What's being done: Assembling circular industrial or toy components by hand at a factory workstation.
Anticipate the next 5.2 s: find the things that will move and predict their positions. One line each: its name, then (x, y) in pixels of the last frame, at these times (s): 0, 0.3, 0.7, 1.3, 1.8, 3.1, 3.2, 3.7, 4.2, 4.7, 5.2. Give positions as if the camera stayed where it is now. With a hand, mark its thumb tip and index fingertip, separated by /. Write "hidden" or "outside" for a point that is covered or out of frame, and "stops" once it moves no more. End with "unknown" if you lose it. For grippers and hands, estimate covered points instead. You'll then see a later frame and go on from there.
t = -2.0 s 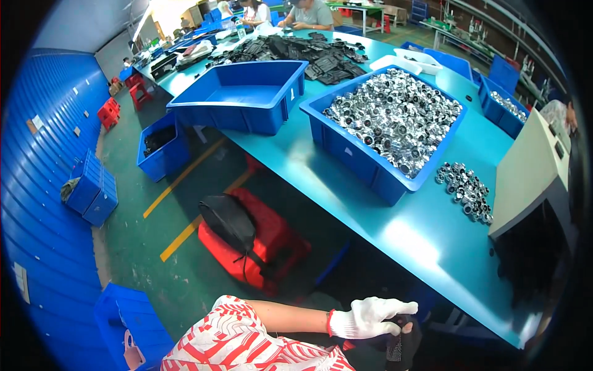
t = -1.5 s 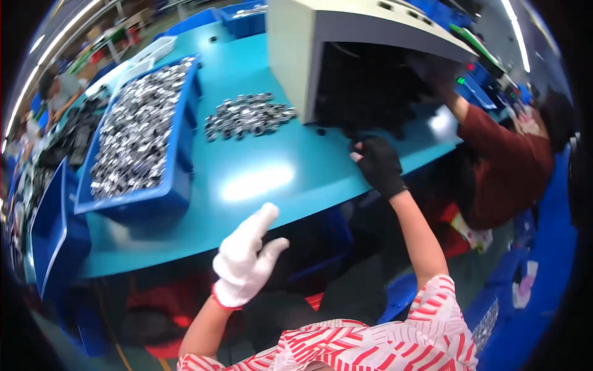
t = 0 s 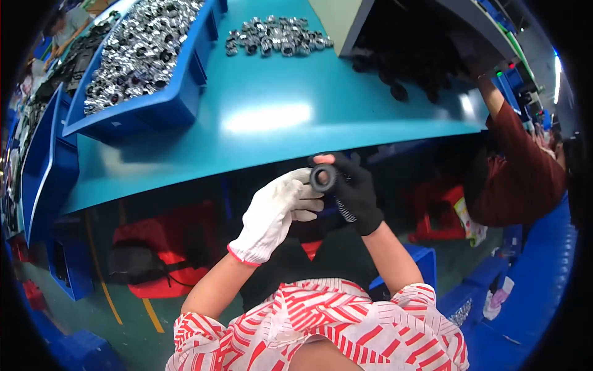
black rubber ring tire: (322, 177) (311, 196) (314, 201) (305, 205) (306, 210) (304, 210) (305, 209) (288, 202) (282, 207) (289, 202) (287, 204)
left hand: (302, 183)/(314, 174) (303, 198)/(307, 185) (298, 202)/(304, 189) (311, 213)/(309, 186) (302, 212)/(315, 190) (303, 217)/(314, 187) (304, 217)/(314, 186) (287, 199)/(293, 193) (283, 204)/(291, 197) (281, 193)/(292, 187) (278, 198)/(282, 189)
right hand: (324, 176)/(320, 156) (325, 200)/(317, 178) (318, 217)/(318, 184) (309, 223)/(308, 193) (310, 222)/(310, 193) (307, 230)/(309, 196) (308, 229)/(309, 196) (308, 173)/(305, 150) (304, 62)/(303, 50) (303, 64)/(302, 54) (295, 204)/(290, 192)

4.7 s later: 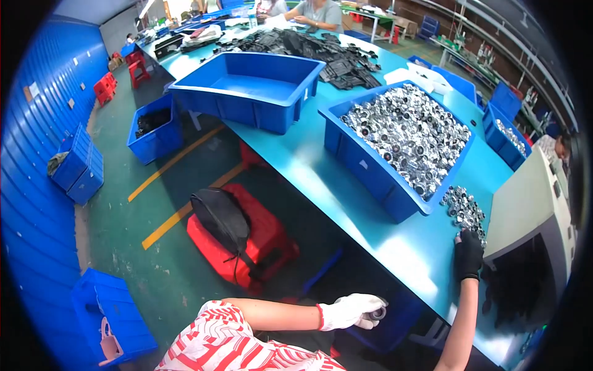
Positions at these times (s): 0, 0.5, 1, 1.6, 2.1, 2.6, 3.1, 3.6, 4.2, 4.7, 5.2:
left hand: (381, 302)/(387, 305) (375, 303)/(381, 301) (376, 316)/(380, 305) (373, 321)/(382, 301) (372, 326)/(374, 317) (375, 322)/(374, 315) (373, 321)/(372, 313) (372, 322)/(369, 316) (371, 324)/(370, 320) (374, 318)/(375, 313) (370, 315)/(375, 311)
right hand: (461, 240)/(466, 233) (385, 317)/(392, 308) (371, 325)/(381, 318) (369, 322)/(381, 313) (357, 327)/(372, 321) (366, 324)/(375, 318) (364, 325)/(376, 318) (367, 327)/(374, 319) (366, 328)/(376, 316) (365, 324)/(376, 316) (376, 314)/(381, 302)

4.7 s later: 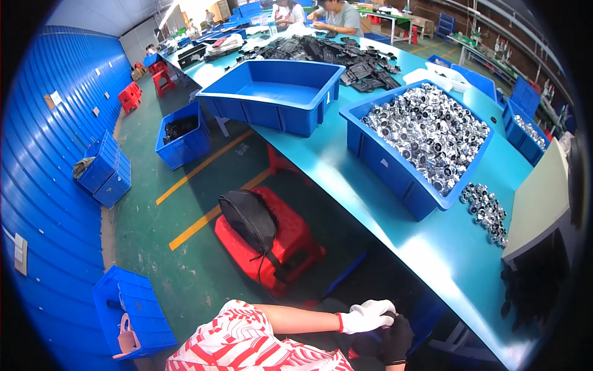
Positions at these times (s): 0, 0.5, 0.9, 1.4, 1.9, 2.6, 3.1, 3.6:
black rubber ring tire: hidden (393, 303) (392, 320) (387, 322) (389, 325) (384, 328) (389, 330) (391, 329)
left hand: (394, 318)/(394, 314) (389, 315)/(394, 311) (393, 323)/(399, 316) (390, 325)/(394, 319) (392, 330)/(396, 316) (386, 332)/(395, 320) (393, 332)/(398, 317) (393, 332)/(402, 318)
right hand: (385, 325)/(395, 317) (396, 314)/(401, 302) (398, 329)/(405, 317) (381, 333)/(397, 323) (377, 337)/(395, 323) (376, 337)/(392, 324) (379, 334)/(397, 325) (380, 335)/(398, 324)

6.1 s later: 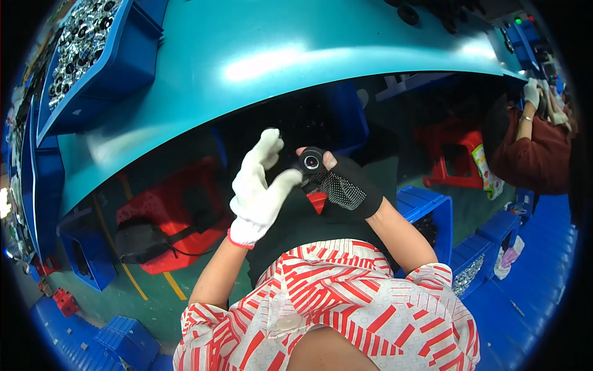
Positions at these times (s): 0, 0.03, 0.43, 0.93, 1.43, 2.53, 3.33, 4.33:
black rubber ring tire: hidden hidden hidden hidden hidden (308, 130) (296, 157) (287, 159)
left hand: (298, 173)/(278, 135) (304, 178)/(278, 132) (314, 184)/(298, 142) (276, 127)/(262, 85) (267, 83)/(256, 49) (326, 159)/(288, 92) (287, 165)/(285, 142) (278, 158)/(282, 141)
right hand: (326, 154)/(302, 153) (328, 150)/(299, 155) (325, 153)/(303, 166) (303, 152)/(295, 138) outside (332, 117)/(306, 130) (303, 174)/(306, 139) outside

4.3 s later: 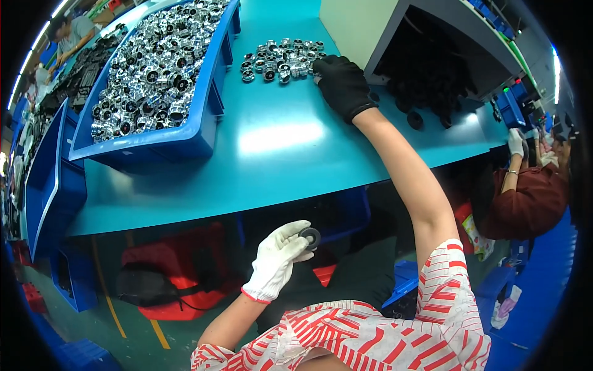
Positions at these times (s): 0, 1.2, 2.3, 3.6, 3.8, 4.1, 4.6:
black rubber ring tire: (309, 238) (315, 241) hidden (318, 233) (318, 234) (309, 226) (312, 235)
left hand: (304, 237)/(305, 223) (322, 248)/(317, 234) (318, 246)/(318, 240) (321, 238)/(320, 237) (324, 241)/(324, 242) (324, 236)/(323, 233) (325, 244)/(324, 244)
right hand: (320, 80)/(318, 67) (326, 246)/(319, 226) (328, 244)/(326, 233) (327, 238)/(324, 226) (329, 238)/(325, 229) (329, 234)/(323, 217) (330, 243)/(326, 229)

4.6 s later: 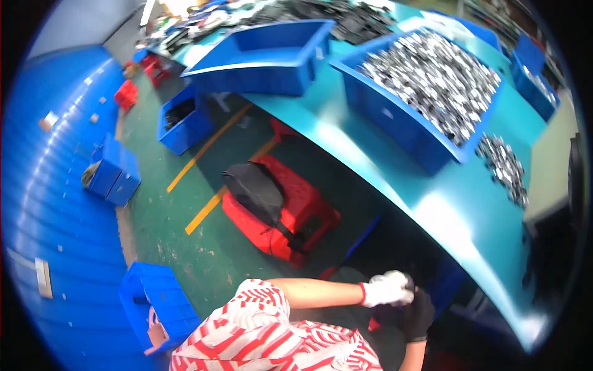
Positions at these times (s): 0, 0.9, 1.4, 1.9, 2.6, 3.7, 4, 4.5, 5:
left hand: (414, 297)/(409, 297) (409, 292)/(412, 285) (410, 296)/(415, 284) (406, 295)/(411, 282) (406, 296)/(411, 280) (410, 290)/(417, 277) stops
right hand: (407, 302)/(416, 290) (399, 301)/(415, 287) (395, 302)/(411, 290) (395, 303)/(410, 290) (399, 299)/(413, 285) (409, 298)/(410, 287) (414, 295)/(411, 287) (410, 299)/(413, 288) (400, 300)/(417, 288)

